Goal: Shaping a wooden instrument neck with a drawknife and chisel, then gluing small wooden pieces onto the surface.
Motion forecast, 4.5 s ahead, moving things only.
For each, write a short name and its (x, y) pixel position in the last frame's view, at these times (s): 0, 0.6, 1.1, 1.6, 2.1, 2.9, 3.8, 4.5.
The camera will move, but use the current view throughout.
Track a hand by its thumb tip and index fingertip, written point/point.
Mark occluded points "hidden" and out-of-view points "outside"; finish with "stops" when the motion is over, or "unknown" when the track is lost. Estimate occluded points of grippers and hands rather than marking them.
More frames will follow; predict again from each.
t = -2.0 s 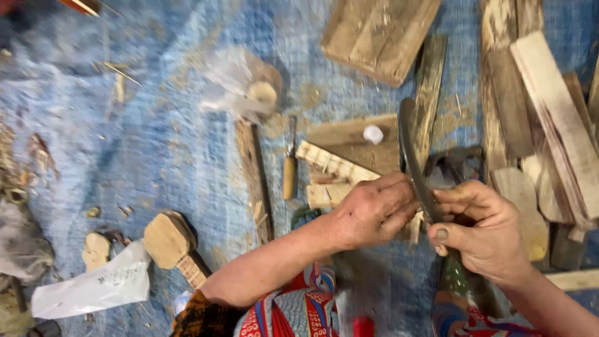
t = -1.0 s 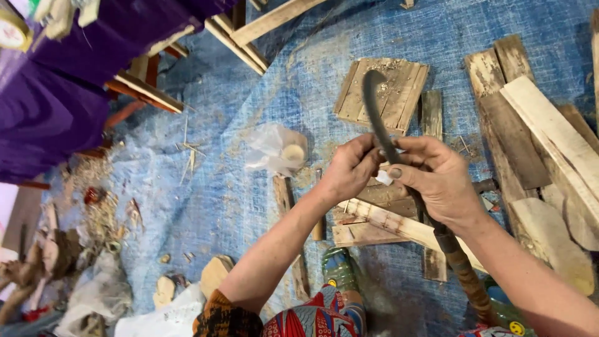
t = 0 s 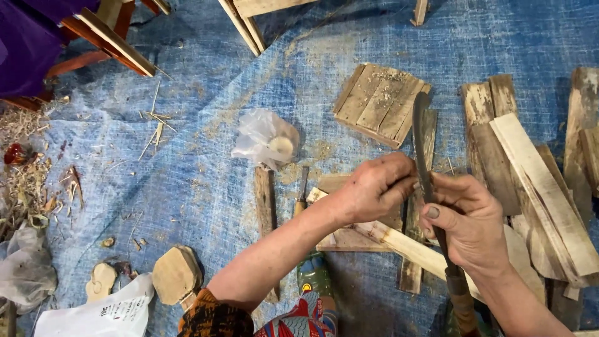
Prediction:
curved knife with wooden handle: (436, 223) (431, 226) (424, 231) (401, 222) (433, 231) (434, 229) (431, 226) (428, 229)
thin small wooden stick: hidden (401, 174) (398, 176) (377, 165) (406, 176) hidden hidden hidden
left hand: (410, 182)/(410, 185) (354, 163)/(363, 158) (347, 134)/(353, 127) (361, 133)/(368, 119) (331, 148)/(336, 130) (416, 185)/(414, 184) (412, 191)/(411, 188) (405, 193)/(405, 192)
right hand: (429, 211)/(433, 177) (422, 205)/(432, 173) (416, 207)/(427, 179) (396, 197)/(407, 167) (425, 212)/(438, 181) (429, 220)/(441, 182) (429, 220)/(439, 188) (424, 228)/(435, 187)

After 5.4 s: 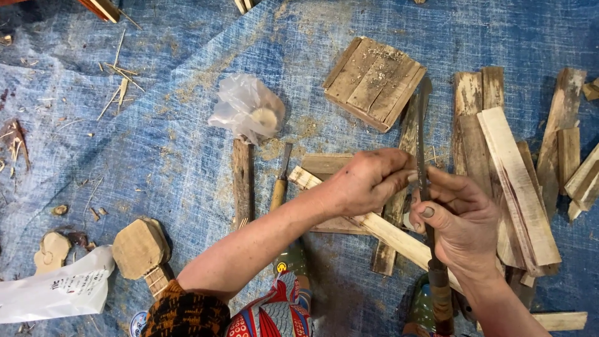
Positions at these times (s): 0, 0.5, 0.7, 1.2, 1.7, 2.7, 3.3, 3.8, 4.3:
curved knife with wooden handle: (428, 215) (427, 216) (427, 219) (426, 222) (423, 219) (427, 229) stops
left hand: (408, 179)/(407, 182) (410, 173)/(403, 179) (405, 181)/(404, 186) (406, 199)/(403, 196) (402, 191)/(398, 193) (404, 206)/(400, 210) (402, 188)/(396, 196) (398, 200)/(397, 205) (405, 205)/(400, 204)
right hand: (424, 211)/(434, 174) (423, 216)/(434, 167) (424, 219)/(436, 179) (424, 221)/(435, 193) (420, 217)/(427, 182) (424, 231)/(436, 202) (419, 226)/(428, 179) (422, 232)/(430, 195) (418, 232)/(429, 196)

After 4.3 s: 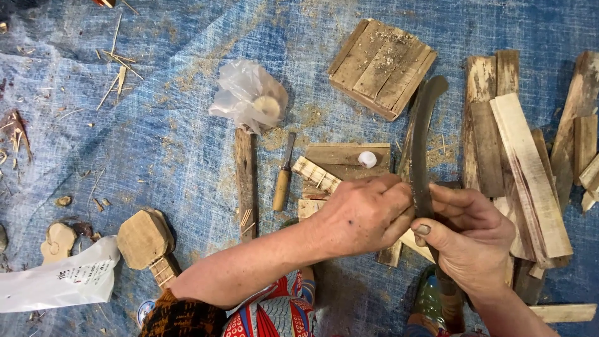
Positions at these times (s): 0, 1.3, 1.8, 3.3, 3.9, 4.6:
thin small wooden stick: hidden (400, 175) (395, 181) (409, 185) (407, 189) hidden
left hand: (407, 204)/(402, 204) (412, 184)/(406, 193) (408, 189)/(406, 195) (410, 193)/(415, 191) (413, 196)/(414, 197) (407, 220)/(404, 226)
right hand: (421, 231)/(433, 192) (422, 244)/(434, 170) (422, 244)/(432, 174) (427, 243)/(440, 177) (426, 245)/(438, 183) (424, 250)/(441, 211)

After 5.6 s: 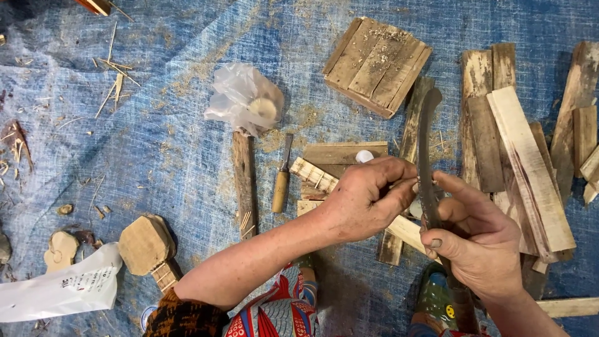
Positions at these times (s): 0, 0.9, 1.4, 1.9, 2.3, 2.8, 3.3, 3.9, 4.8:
curved knife with wooden handle: (434, 227) (431, 226) (431, 228) (448, 228) (437, 230) (435, 231) (436, 231) (432, 232) (431, 238)
thin small wooden stick: (407, 182) hidden hidden (426, 189) (417, 185) (413, 185) (408, 185) hidden hidden
left hand: (410, 188)/(412, 193) (408, 202)/(406, 207) (410, 219)/(408, 222) (416, 197)/(426, 190) (413, 194)/(419, 189) (413, 198)/(415, 194) (413, 196)/(419, 191) (411, 203)/(407, 208) (411, 216)/(414, 218)
right hand: (431, 240)/(443, 177) (431, 245)/(444, 191) (425, 247)/(444, 207) (454, 237)/(447, 179) (435, 242)/(442, 180) (434, 246)/(444, 189) (430, 248)/(439, 184) (433, 253)/(443, 200) (426, 258)/(444, 205)

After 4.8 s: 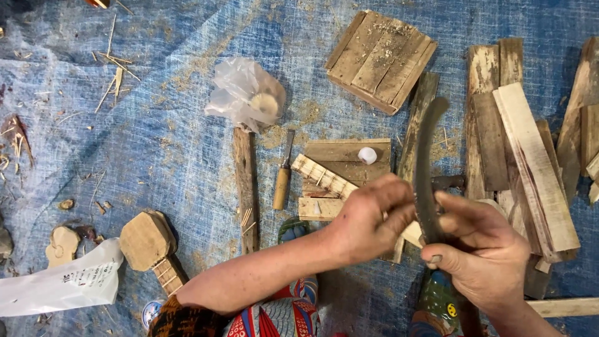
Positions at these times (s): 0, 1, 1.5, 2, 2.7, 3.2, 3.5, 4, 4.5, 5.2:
curved knife with wooden handle: (432, 236) (432, 233) (486, 178) (538, 203) (392, 221) stops
left hand: (412, 212)/(415, 214) (411, 202)/(418, 195) (391, 212)/(405, 204) (299, 166)/(303, 166) (300, 177)/(301, 174) (305, 173)/(305, 173) stops
right hand: (427, 255)/(445, 201) (429, 254)/(439, 200) (488, 177)/(505, 152) (524, 170)/(521, 169) (405, 203)/(402, 193) (309, 164)/(310, 159) (314, 163)/(312, 159) stops

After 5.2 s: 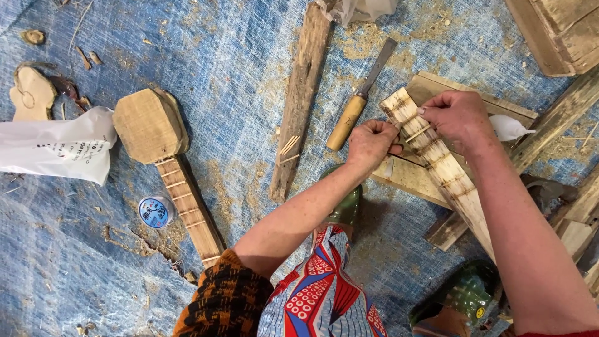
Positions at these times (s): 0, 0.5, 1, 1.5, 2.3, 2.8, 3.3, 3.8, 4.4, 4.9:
thin small wooden stick: (408, 120) (408, 119) (409, 119) (410, 119) (405, 121) (389, 181) (378, 186) stops
small white glue bottle: (506, 127) (506, 127) (506, 127) (506, 127) (502, 129) (473, 141) (444, 126) (441, 122) (435, 121) (447, 115)
left hand: (397, 130)/(394, 134) (397, 128)/(393, 133) (397, 129)/(395, 132) (395, 130)/(393, 131) (391, 132)/(387, 137) (389, 182)/(388, 179) (371, 199)/(373, 190) stops
right hand: (424, 118)/(424, 114) (423, 117)/(423, 111) (424, 117)/(423, 114) (439, 137)/(440, 130) (486, 135)/(508, 131) (472, 155)/(481, 130) (454, 141)/(444, 116) (454, 135)/(440, 115) (440, 129)/(431, 117) (457, 127)/(446, 107)

